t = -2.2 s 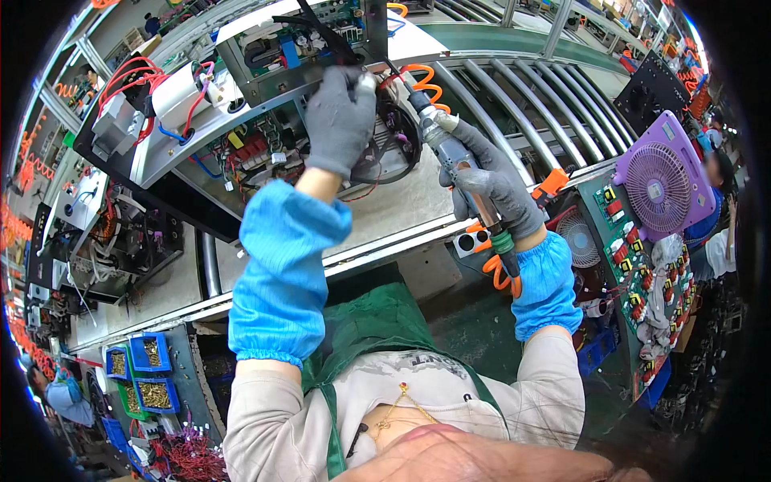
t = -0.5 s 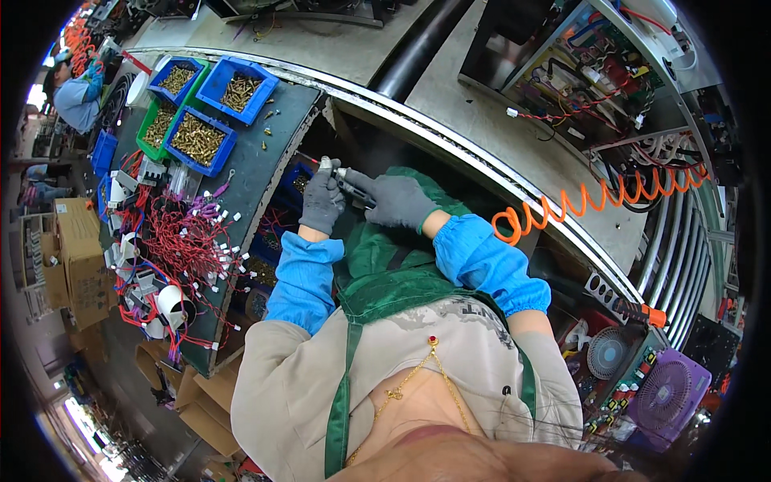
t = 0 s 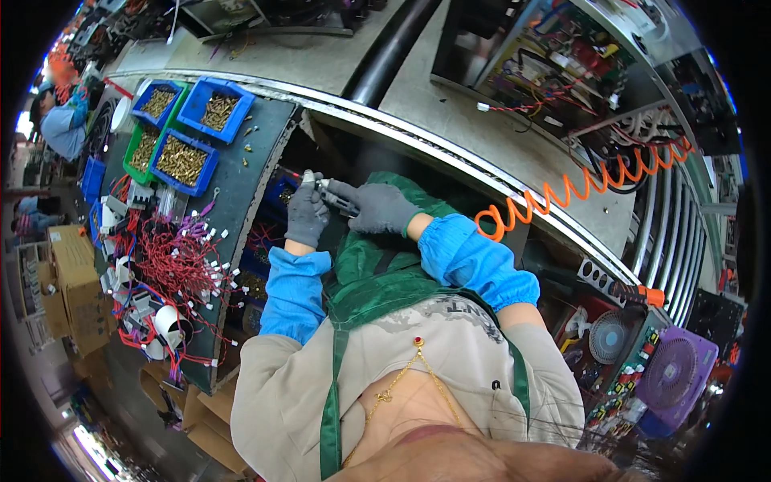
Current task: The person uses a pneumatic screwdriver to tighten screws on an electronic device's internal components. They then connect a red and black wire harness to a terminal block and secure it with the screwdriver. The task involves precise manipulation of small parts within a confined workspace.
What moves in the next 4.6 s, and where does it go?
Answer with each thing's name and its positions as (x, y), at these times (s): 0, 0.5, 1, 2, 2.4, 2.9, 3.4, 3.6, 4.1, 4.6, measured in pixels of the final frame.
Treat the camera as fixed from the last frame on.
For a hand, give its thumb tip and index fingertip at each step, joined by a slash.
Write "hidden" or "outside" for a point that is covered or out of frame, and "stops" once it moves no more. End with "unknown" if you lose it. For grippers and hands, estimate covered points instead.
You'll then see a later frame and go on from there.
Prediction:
silver pneumatic screwdriver: (340, 200) (475, 216) (574, 276) (565, 272) (569, 267) (612, 271) (658, 272) (666, 271) (671, 254) (649, 256)
small brass screw: hidden hidden (608, 212) (575, 174) (586, 164) (647, 168) (706, 177) (709, 176) (711, 161) hidden
left hand: (306, 172)/(319, 177) (419, 156)/(430, 162) (512, 177)/(516, 186) (563, 164)/(569, 168) (574, 155)/(576, 159) (643, 150)/(645, 154) (683, 139)/(688, 132) (695, 132)/(693, 124) (704, 147)/(696, 133) (691, 149)/(684, 154)
right hand: (358, 224)/(332, 184) (466, 257)/(483, 196) (569, 276)/(589, 262) (559, 298)/(572, 252) (555, 295)/(579, 248) (599, 307)/(622, 248) (642, 307)/(668, 253) (652, 302)/(677, 249) (657, 291)/(680, 234) (634, 297)/(657, 234)

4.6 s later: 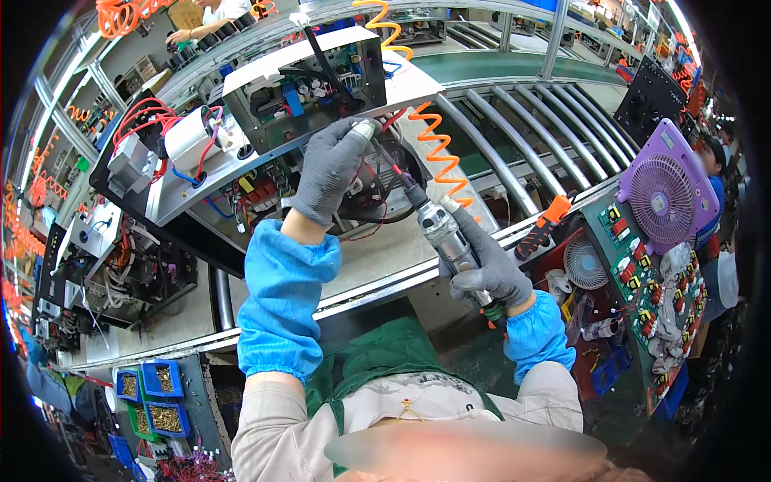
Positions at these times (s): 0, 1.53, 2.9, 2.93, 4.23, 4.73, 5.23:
silver pneumatic screwdriver: (446, 237) (456, 236) (459, 166) (459, 165) (429, 176) (416, 180) (455, 227)
small brass screw: hidden (389, 117) (385, 99) (386, 98) hidden hidden hidden
left hand: (364, 124)/(377, 130) (340, 132)/(348, 115) (360, 106)/(356, 105) (361, 107)/(356, 105) (377, 116)/(366, 108) (374, 117)/(367, 109) (347, 177)/(362, 178)
right hand: (462, 287)/(444, 207) (463, 278)/(457, 199) (464, 198)/(438, 141) (464, 198)/(438, 140) (421, 168)/(406, 123) (416, 167)/(406, 123) (467, 271)/(457, 200)

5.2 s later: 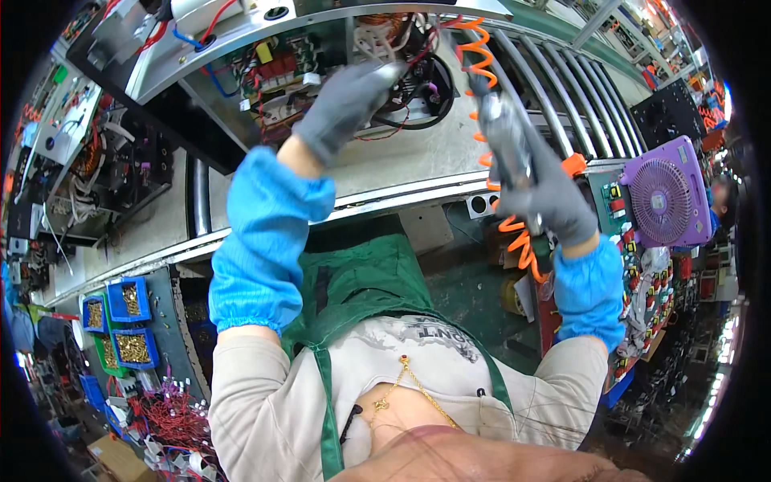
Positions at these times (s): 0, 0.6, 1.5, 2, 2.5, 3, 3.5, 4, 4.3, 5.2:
silver pneumatic screwdriver: (506, 145) (464, 206) (454, 207) (452, 208) (453, 209) (447, 219) (458, 206) stops
short purple wire with ring terminal: hidden hidden (177, 375) (177, 375) hidden hidden hidden hidden (288, 228) (300, 244)
left hand: (380, 69)/(392, 75) (208, 229)/(208, 215) (127, 351)/(124, 349) (131, 350)/(129, 350) (133, 317)/(132, 313) (282, 195)/(278, 185) (176, 372)/(172, 368) (171, 319)/(166, 314) (266, 240)/(262, 229) (274, 246)/(275, 240)
right hand: (507, 193)/(498, 121) (458, 192)/(470, 186) (460, 185)/(472, 181) (459, 185)/(471, 181) (467, 189)/(475, 189) (451, 187)/(459, 180) (364, 192)/(363, 179) (285, 252)/(280, 244) (287, 215)/(287, 215) (294, 240)/(297, 235)

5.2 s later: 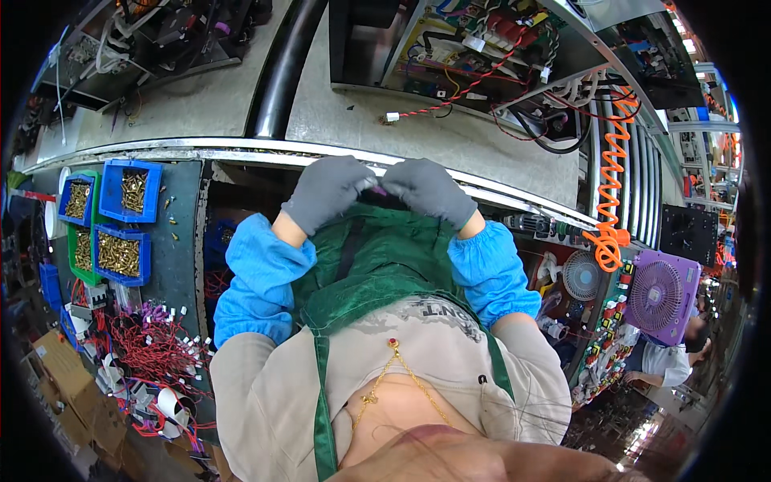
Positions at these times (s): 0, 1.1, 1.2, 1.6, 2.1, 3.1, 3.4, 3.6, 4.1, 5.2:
short purple wire with ring terminal: (378, 189) hidden hidden hidden (395, 160) hidden hidden hidden hidden hidden
thin black wire with ring terminal: (445, 114) (445, 114) (445, 114) (445, 114) (438, 117) (426, 122) (419, 127) (420, 129) (421, 125) (410, 108)
brass bolt: hidden (389, 145) (393, 147) hidden hidden hidden hidden (412, 133) (417, 125) (404, 110)
left hand: (364, 185)/(368, 178) (384, 149)/(380, 144) (389, 152)/(386, 146) (409, 147)/(407, 145) (400, 137)/(400, 136) (406, 147)/(402, 140) (412, 142)/(409, 139) (413, 141)/(409, 134) (420, 130)/(415, 118) (402, 122)/(396, 111)
right hand: (390, 188)/(391, 182) (400, 143)/(406, 130) (401, 144)/(408, 132) (420, 137)/(418, 136) (433, 99)/(438, 97) (426, 129)/(430, 122) (427, 135)/(423, 122) (425, 136)/(423, 126) (426, 130)/(424, 122) (420, 97)/(421, 81)

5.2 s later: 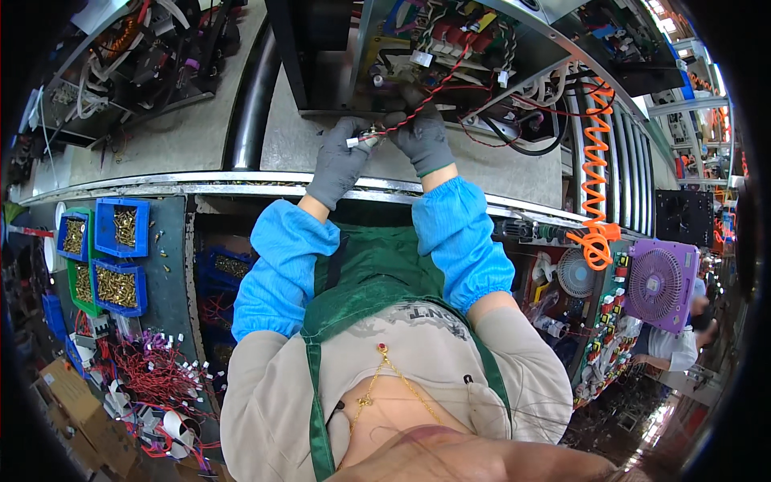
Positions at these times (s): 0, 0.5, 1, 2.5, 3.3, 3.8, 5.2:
left hand: (371, 143)/(365, 132) (379, 139)/(373, 127) (381, 136)/(377, 120) (377, 137)/(377, 118) (389, 121)/(384, 110) (389, 114)/(385, 104) (393, 109)/(392, 88)
right hand: (388, 114)/(389, 98) (407, 119)/(407, 119) (407, 123)/(409, 120) (394, 119)/(399, 114) (411, 125)/(410, 112) (409, 122)/(409, 108) (421, 107)/(419, 97)

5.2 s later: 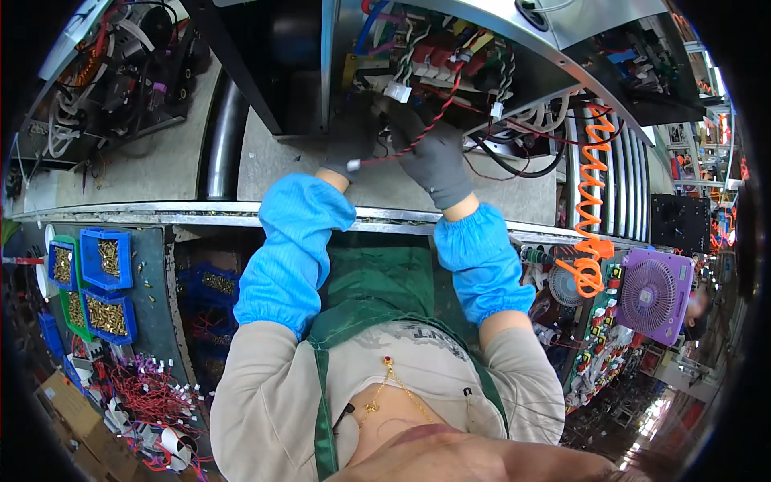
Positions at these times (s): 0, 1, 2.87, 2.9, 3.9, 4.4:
silver pneumatic screwdriver: (534, 254) hidden (508, 275) (506, 277) (393, 247) (390, 228)
left hand: (371, 129)/(369, 106) (375, 118)/(374, 95) (368, 121)/(360, 114) (369, 120)/(361, 113) (360, 148)/(354, 142) (349, 176)/(344, 173)
right hand: (401, 127)/(399, 116) (397, 110)/(403, 108) (537, 291)/(537, 266) (528, 293)/(530, 268) (405, 267)/(423, 197) (397, 245)/(414, 176)

